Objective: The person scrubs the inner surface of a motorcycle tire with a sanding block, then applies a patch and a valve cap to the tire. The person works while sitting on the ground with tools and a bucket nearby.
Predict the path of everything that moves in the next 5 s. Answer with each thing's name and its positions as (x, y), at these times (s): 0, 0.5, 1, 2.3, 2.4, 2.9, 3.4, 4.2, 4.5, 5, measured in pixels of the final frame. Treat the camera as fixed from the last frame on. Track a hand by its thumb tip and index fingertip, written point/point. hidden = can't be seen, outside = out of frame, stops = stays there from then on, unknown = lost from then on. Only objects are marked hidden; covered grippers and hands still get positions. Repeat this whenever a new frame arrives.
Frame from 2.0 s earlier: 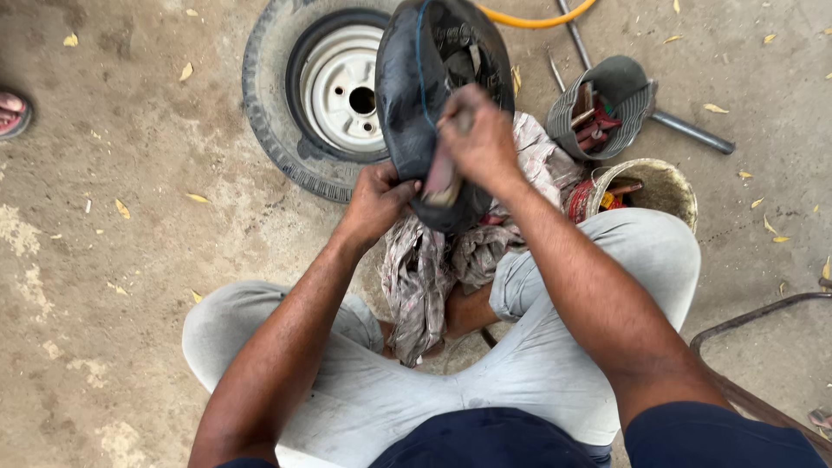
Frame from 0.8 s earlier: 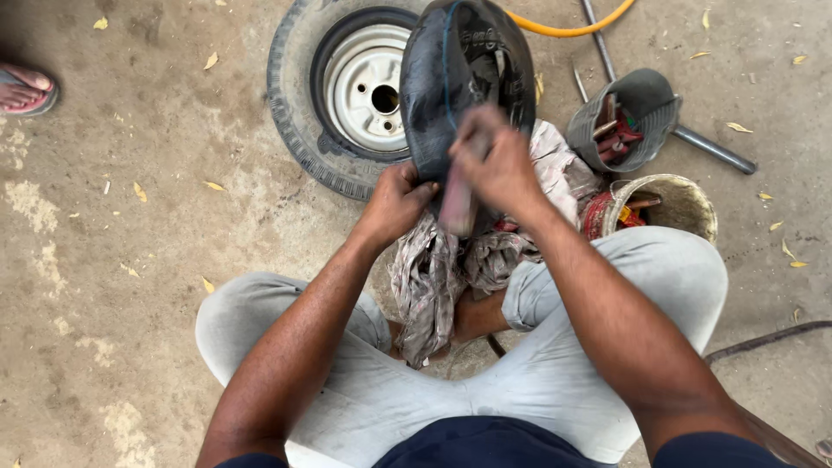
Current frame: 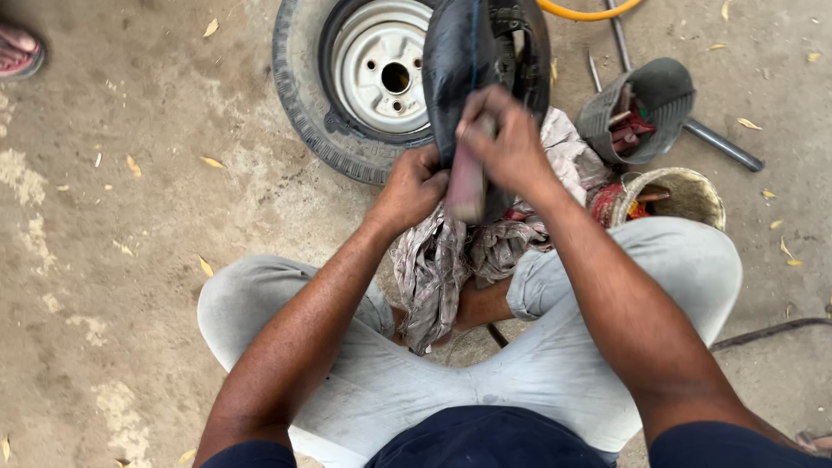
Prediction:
black rubber inner tube: (481, 88) (474, 99) (488, 85) (483, 91) (482, 89) (477, 101) (489, 91) (468, 107) (475, 103) (478, 94)
reddish sanding block: (471, 174) (494, 139) (469, 181) (473, 190) (469, 171) (496, 139) (472, 178) (492, 138) (493, 137) (473, 187)
right hand: (467, 126)/(476, 116) (499, 101)/(509, 91) (465, 130)/(474, 118) (460, 135)/(472, 123) (469, 121)/(477, 113) (503, 98)/(515, 91) (471, 126)/(481, 112) (504, 109)/(510, 99) (500, 100)/(508, 92) (466, 135)/(475, 115)

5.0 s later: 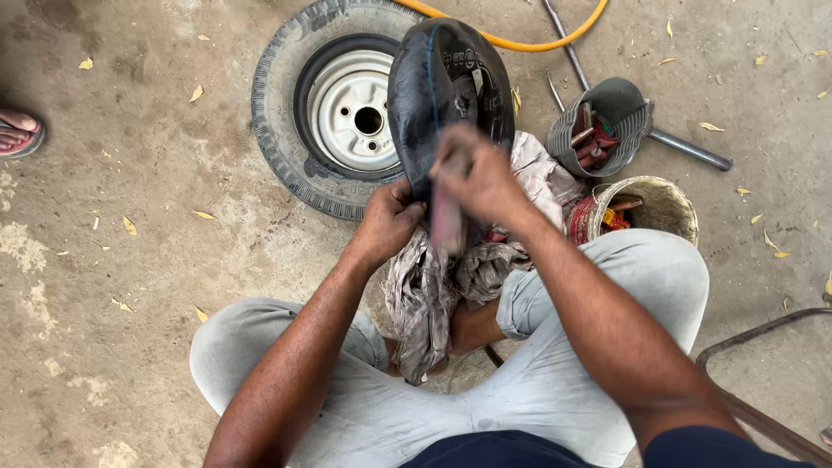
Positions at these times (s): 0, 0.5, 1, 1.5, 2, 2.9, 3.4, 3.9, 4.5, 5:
reddish sanding block: (450, 211) (458, 169) (451, 204) (456, 172) (446, 212) (469, 155) (435, 226) (471, 162) (452, 177) (449, 192)
right hand: (439, 162)/(445, 143) (453, 137)/(462, 126) (435, 152)/(443, 139) (459, 141)/(468, 130) (440, 157)/(447, 147) (475, 127)/(486, 122) (424, 176)/(431, 164) (470, 135)/(479, 124) (441, 145)/(450, 134) (442, 156)/(450, 134)

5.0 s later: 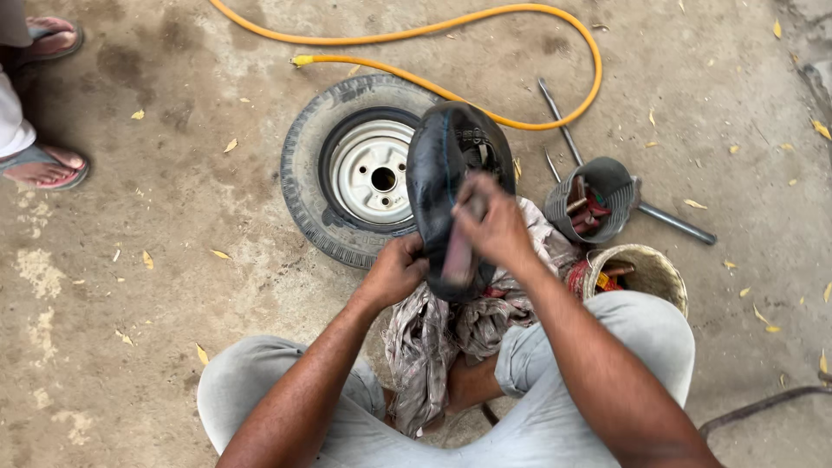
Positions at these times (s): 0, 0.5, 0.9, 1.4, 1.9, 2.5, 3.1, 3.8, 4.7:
black rubber inner tube: (458, 195) (464, 204) (469, 215) (460, 215) (451, 218) (453, 211) (453, 214) (457, 210) (440, 213)
reddish sanding block: (462, 246) (451, 262) (467, 247) (438, 278) (449, 252) (426, 275) (421, 289) (422, 292) (440, 252)
left hand: (424, 264)/(434, 254) (423, 266)/(435, 252) (430, 273)/(441, 260) (414, 274)/(427, 264) (402, 272)/(419, 261) (403, 268)/(417, 258) (404, 267)/(414, 254) (401, 261)/(414, 247) (392, 261)/(401, 249)
right hand: (457, 213)/(465, 194) (441, 229)/(448, 219) (456, 220)/(464, 210) (438, 233)/(440, 223) (439, 224)/(445, 213) (431, 238)/(434, 224) (427, 232)/(429, 223) (426, 243)/(428, 227) (436, 220)/(445, 207)

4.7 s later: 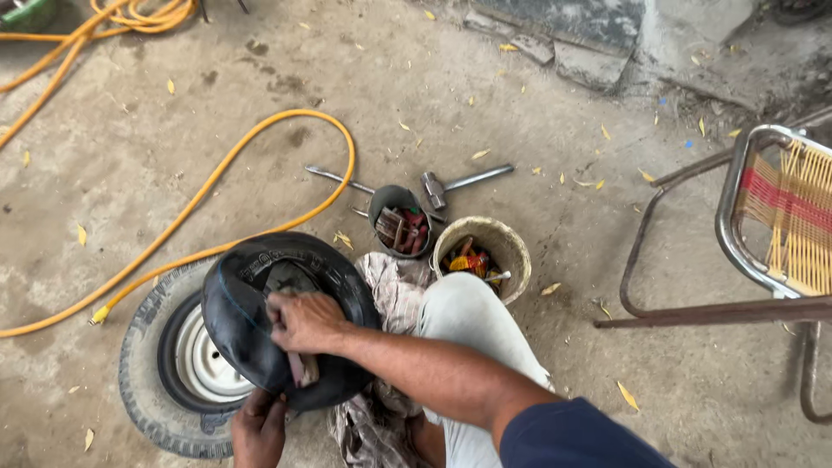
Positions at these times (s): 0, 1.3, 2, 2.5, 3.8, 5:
black rubber inner tube: (289, 319) (289, 308) (293, 310) (295, 305) (265, 297) (263, 284)
reddish sanding block: (300, 355) (297, 355) (305, 352) (299, 396) (297, 322) (286, 357)
left hand: (281, 391)/(281, 375) (276, 390)/(282, 376) (282, 392)/(289, 381) (278, 385)/(281, 373) (274, 372)/(275, 364) (282, 356)/(284, 345)
right hand: (272, 336)/(274, 320) (271, 343)/(271, 333) (281, 341)/(279, 329) (273, 369)/(264, 357) (274, 299)/(274, 286) (259, 320)/(258, 311)

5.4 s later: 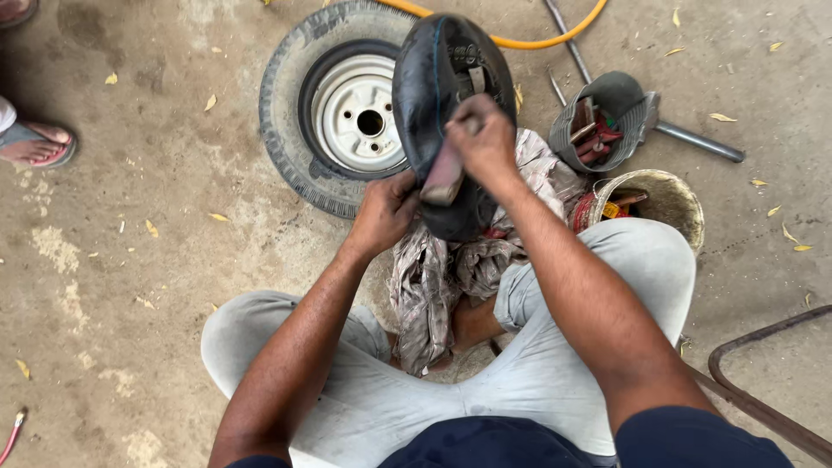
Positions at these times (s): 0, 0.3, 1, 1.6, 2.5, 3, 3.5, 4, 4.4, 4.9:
black rubber inner tube: (451, 124) (453, 111) (448, 115) (456, 118) (443, 117) (447, 118) (448, 146) (449, 150) (451, 152) (444, 157)
reddish sanding block: (449, 168) (432, 185) (434, 179) (435, 209) (449, 164) (429, 193) (456, 177) (434, 225) (439, 203) (441, 201)
left hand: (420, 187)/(426, 185) (421, 184)/(428, 164) (414, 185)/(421, 172) (415, 185)/(423, 176) (412, 183)/(416, 177) (407, 183)/(417, 163) (419, 199)/(424, 193) (415, 206)/(421, 199) stops
right hand: (453, 140)/(458, 130) (434, 144)/(438, 134) (434, 142)/(441, 131) (428, 154)/(431, 145) (454, 128)/(462, 118) (425, 156)/(430, 141) (454, 141)/(461, 136) (423, 176)/(427, 168) (431, 164)/(436, 154) (442, 164)/(445, 154)

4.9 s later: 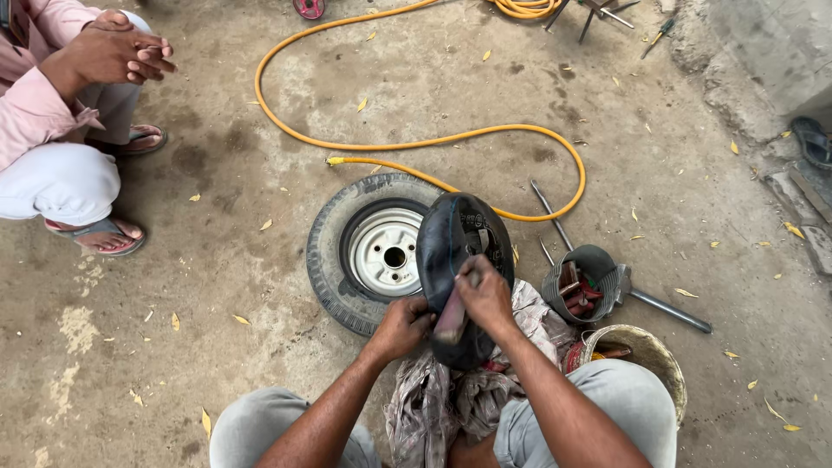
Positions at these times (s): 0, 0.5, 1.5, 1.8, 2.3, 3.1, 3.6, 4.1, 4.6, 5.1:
black rubber inner tube: (463, 276) (466, 271) (471, 268) (474, 272) (466, 271) (463, 261) (470, 246) (469, 240) stops
reddish sanding block: (455, 312) (442, 326) (438, 327) (438, 332) (451, 298) (446, 299) (449, 291) (463, 285) (450, 290) (468, 279)
left hand: (433, 314)/(438, 308) (431, 313)/(436, 310) (425, 314)/(437, 303) (428, 313)/(435, 309) (422, 310)/(432, 303) (418, 305)/(428, 296) (425, 294)/(435, 288) (427, 291)/(440, 284) stops
right hand: (460, 281)/(464, 273) (442, 290)/(446, 285) (437, 286)/(443, 276) (435, 291)/(439, 280) (461, 273)/(463, 266) (456, 270)/(461, 264) (453, 261)/(461, 255) (467, 253)/(473, 245) (455, 257)/(460, 250) (470, 248)/(477, 243)

